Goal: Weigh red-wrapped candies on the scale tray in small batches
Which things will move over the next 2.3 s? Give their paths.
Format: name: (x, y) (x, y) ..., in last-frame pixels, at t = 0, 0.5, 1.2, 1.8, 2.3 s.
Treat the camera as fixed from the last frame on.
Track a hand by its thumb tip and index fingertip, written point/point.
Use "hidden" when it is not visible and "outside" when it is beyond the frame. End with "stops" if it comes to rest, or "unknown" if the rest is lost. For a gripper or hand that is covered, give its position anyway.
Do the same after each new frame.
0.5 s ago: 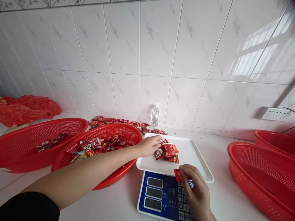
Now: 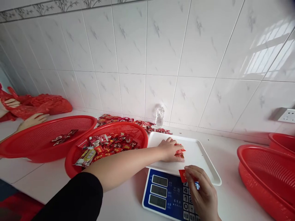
red candy packet with gold lettering: (183, 176) (183, 175) (181, 178) (163, 173) (167, 184)
long red and gold candy packet: (180, 155) (194, 163) (194, 163) (189, 159) hidden
shiny red candy packet: hidden (169, 133) (169, 146) (169, 146) (166, 145)
left hand: (185, 163)/(184, 151) (174, 138)/(174, 136) (186, 182)/(186, 180) (160, 171)/(160, 182) (162, 181)/(162, 192)
right hand: (189, 175)/(185, 171) (190, 174)/(185, 171) (190, 183)/(184, 175) (188, 161)/(182, 150) (161, 145)/(167, 137)

